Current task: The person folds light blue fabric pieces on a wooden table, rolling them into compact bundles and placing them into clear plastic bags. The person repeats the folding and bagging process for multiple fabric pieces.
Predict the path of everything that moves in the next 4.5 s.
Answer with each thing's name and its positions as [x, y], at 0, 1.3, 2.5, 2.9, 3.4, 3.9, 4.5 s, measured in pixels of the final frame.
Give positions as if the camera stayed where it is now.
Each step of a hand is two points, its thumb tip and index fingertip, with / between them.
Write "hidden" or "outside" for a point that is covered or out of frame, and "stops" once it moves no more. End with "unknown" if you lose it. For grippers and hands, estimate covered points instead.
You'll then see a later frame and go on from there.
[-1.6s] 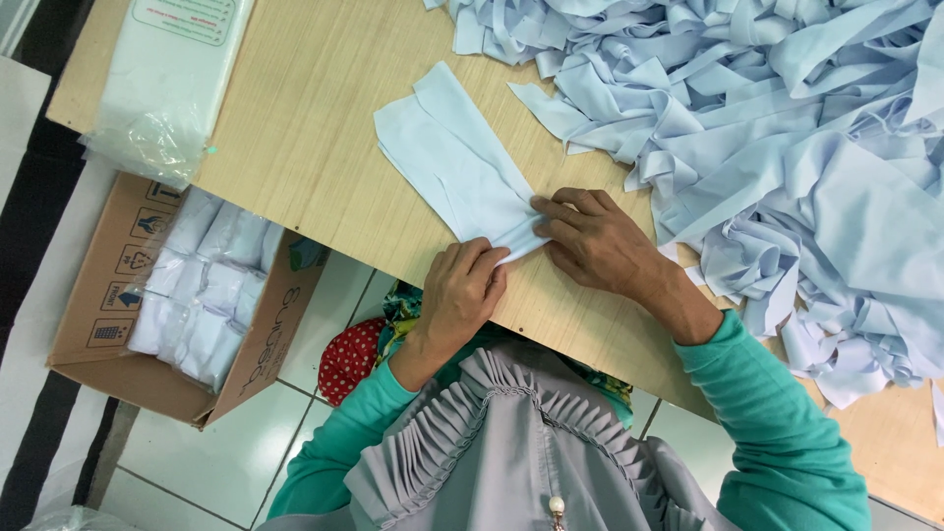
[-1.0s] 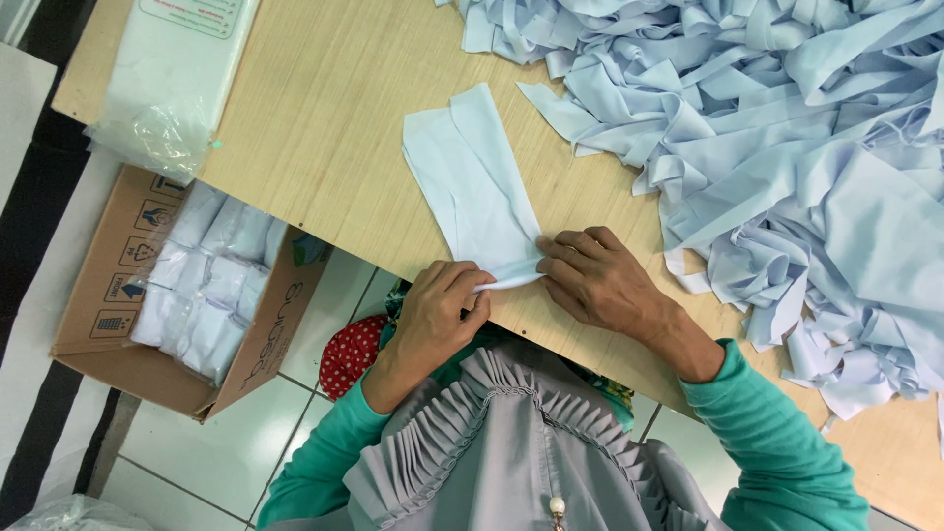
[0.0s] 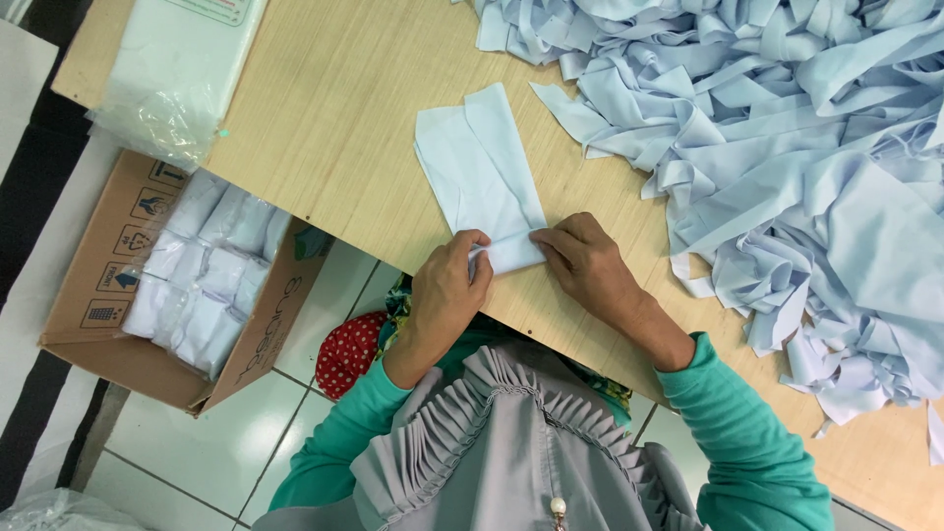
left hand: [484, 254]/[485, 242] [495, 269]/[492, 251] [499, 194]/[502, 175] [517, 187]/[524, 184] [523, 183]/[512, 186] [497, 187]/[495, 186] [497, 275]/[491, 241]
right hand: [548, 242]/[541, 235] [540, 260]/[536, 237] [547, 257]/[539, 241] [543, 253]/[539, 241] [544, 250]/[540, 241] [545, 257]/[541, 241] [551, 256]/[546, 243]

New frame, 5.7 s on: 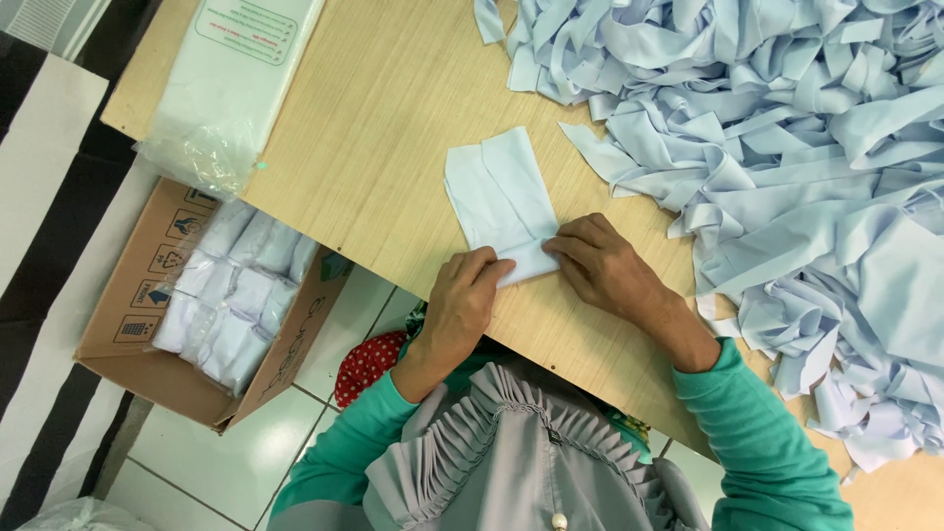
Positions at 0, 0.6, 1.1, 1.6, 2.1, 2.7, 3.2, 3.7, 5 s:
left hand: [497, 274]/[509, 265] [506, 277]/[509, 262] [484, 255]/[488, 238] [487, 249]/[496, 243] [500, 265]/[499, 246] [485, 266]/[496, 249] [472, 242]/[481, 221] [484, 243]/[498, 230] [495, 246]/[502, 226]
right hand: [556, 255]/[550, 244] [559, 264]/[554, 251] [553, 226]/[546, 216] [549, 221]/[542, 219] [541, 249]/[541, 227] [537, 241]/[535, 232] [540, 206]/[534, 200] [531, 202]/[530, 193] [495, 162]/[493, 146]

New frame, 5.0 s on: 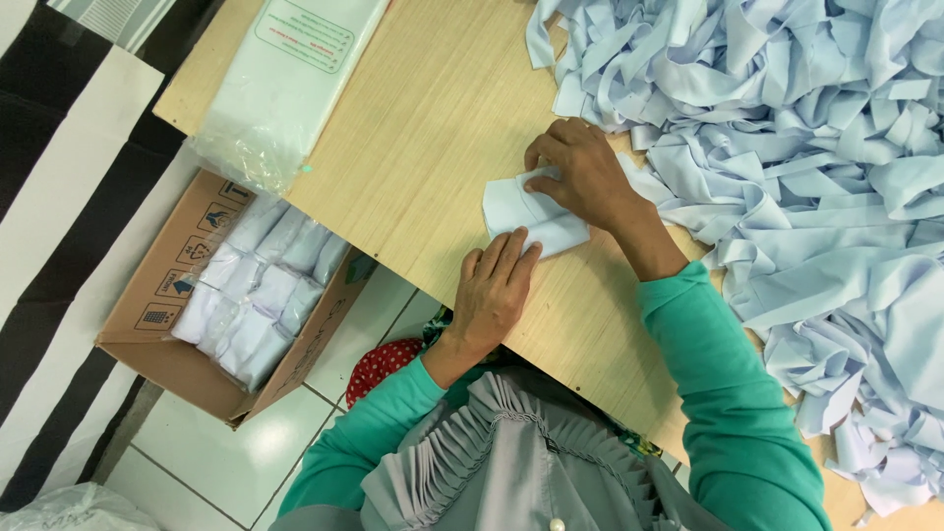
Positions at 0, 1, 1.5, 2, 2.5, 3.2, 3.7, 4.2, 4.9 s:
light blue fabric piece: [534, 215] [538, 211] [532, 213] [534, 214] [536, 212] [526, 200] [518, 197] [521, 195] [387, 196]
left hand: [529, 264]/[537, 245] [528, 248]/[551, 216] [521, 229]/[530, 206] [519, 226]/[519, 208] [531, 241]/[527, 218] [505, 206]/[501, 190] [496, 238]/[501, 221] [536, 196]/[503, 175] [398, 198]/[401, 193]
right hand: [531, 182]/[532, 166] [564, 241]/[550, 219] [551, 214]/[552, 211] [554, 212]/[551, 201] [549, 234]/[550, 201] [549, 183]/[541, 169] [553, 188]/[552, 184] [547, 207]/[547, 206] [412, 209]/[414, 190]

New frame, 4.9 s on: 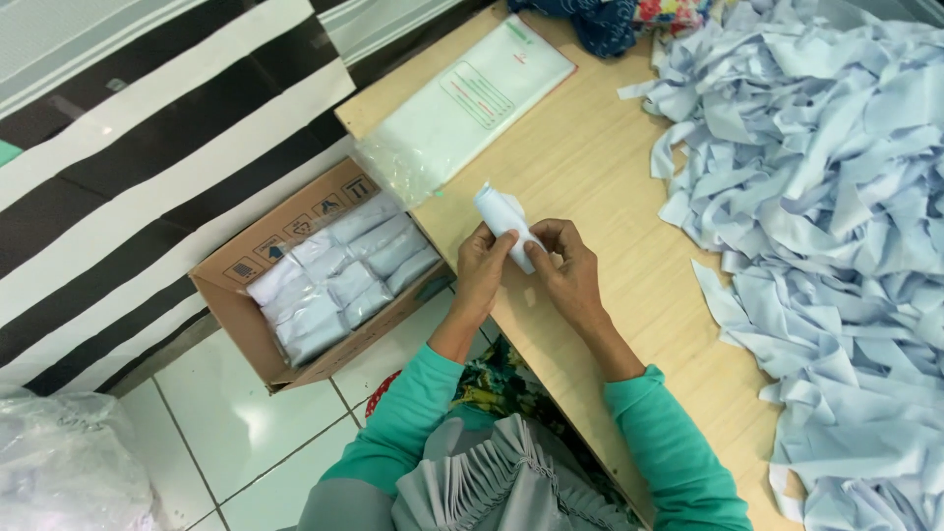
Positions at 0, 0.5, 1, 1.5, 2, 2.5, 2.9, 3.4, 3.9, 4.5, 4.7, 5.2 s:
light blue fabric piece: [509, 227] [420, 173] [436, 158] [442, 140] [442, 145] [448, 139] [448, 138] [448, 140] [448, 136] [445, 136] [446, 137] [575, 150]
clear plastic bag: hidden hidden hidden hidden hidden hidden hidden hidden hidden [408, 170] [404, 195] [549, 224]
left hand: [518, 232]/[520, 229] [362, 195]/[367, 178] [403, 170]/[401, 160] [394, 155]/[396, 155] [414, 150]/[419, 141] [413, 162]/[410, 150] [422, 156]/[426, 149] [421, 167]/[415, 125] [420, 163]/[422, 149] [404, 202]/[404, 183] [415, 245]/[414, 232] [525, 278]/[536, 272]
right hand: [527, 244]/[533, 230] [448, 190]/[422, 184] [456, 182]/[430, 175] [453, 173]/[435, 154] [454, 176]/[434, 159] [457, 172]/[439, 153] [457, 173]/[439, 156] [457, 171]/[440, 155] [456, 172]/[439, 155] [457, 171]/[439, 156] [459, 171]/[439, 157] [576, 192]/[582, 178]

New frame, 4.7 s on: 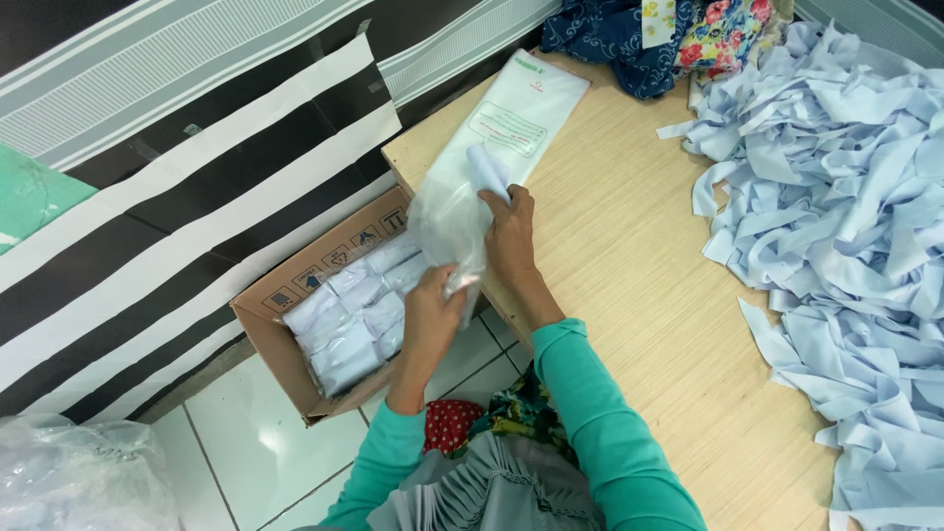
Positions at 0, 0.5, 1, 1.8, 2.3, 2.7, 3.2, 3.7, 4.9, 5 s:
light blue fabric piece: [490, 177] [618, 191] [699, 231] [728, 301] [779, 406] [783, 466] [776, 519] [746, 506] [716, 470] [722, 461]
clear plastic bag: [453, 236] [597, 266] [598, 232] [601, 252] [634, 303] [654, 310] [679, 341] [668, 339] [679, 335] [681, 337]
clear plastic bag: hidden [588, 252] [604, 213] [600, 226] stops
left hand: [463, 285]/[461, 271] [573, 319]/[585, 314] [546, 256]/[563, 215] [627, 284]/[637, 268] [651, 368]/[668, 361] [683, 375]/[687, 365] [690, 430]/[696, 413] [690, 416]/[682, 414] [708, 417]/[693, 415] [706, 421]/[694, 418]
right hand: [501, 210]/[482, 197] [619, 232]/[626, 218] [706, 262]/[688, 237] [737, 335]/[719, 308] [793, 443]/[772, 413] [796, 507]/[777, 475] outside outside [717, 510]/[706, 497] [732, 503]/[729, 489]

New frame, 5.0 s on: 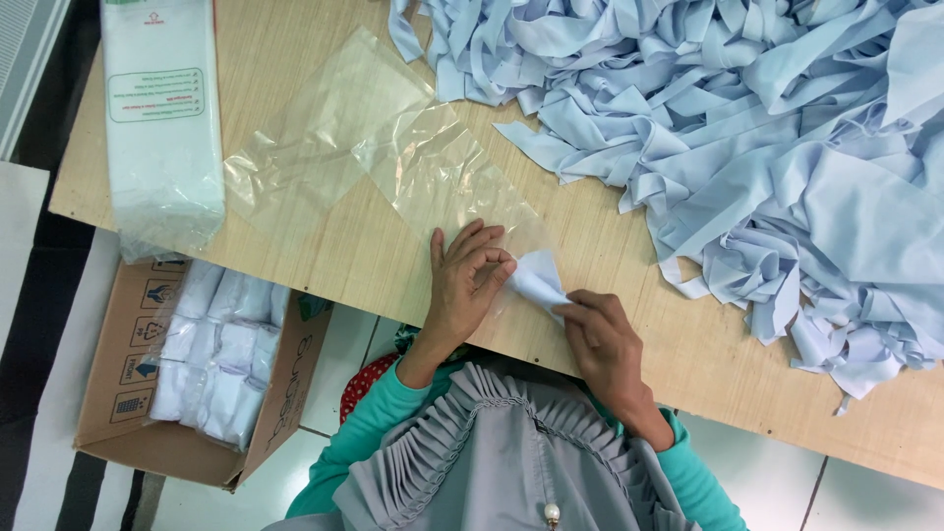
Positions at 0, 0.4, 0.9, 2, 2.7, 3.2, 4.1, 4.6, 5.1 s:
light blue fabric piece: [544, 288] [535, 261] [527, 250] [435, 212] [392, 214] [442, 231] [434, 222] [423, 205] [322, 148]
clear plastic bag: [454, 201] [456, 242] [454, 249] [433, 243] [421, 250] [464, 265] [489, 267] [472, 253] [364, 184]
left hand: [514, 262]/[511, 263] [539, 289]/[531, 286] [523, 273]/[518, 212] [509, 296]/[515, 237] [471, 280]/[453, 214] [455, 264]/[435, 211] [473, 274]/[467, 222] [480, 261]/[482, 215] [379, 193]/[378, 152]
right hand: [569, 316]/[558, 308] [561, 270]/[576, 258] [566, 261]/[578, 241] [488, 211]/[474, 197] [458, 211]/[457, 216] [501, 230]/[485, 229] [562, 237]/[540, 232] [560, 232]/[541, 221] [557, 210]/[552, 203]

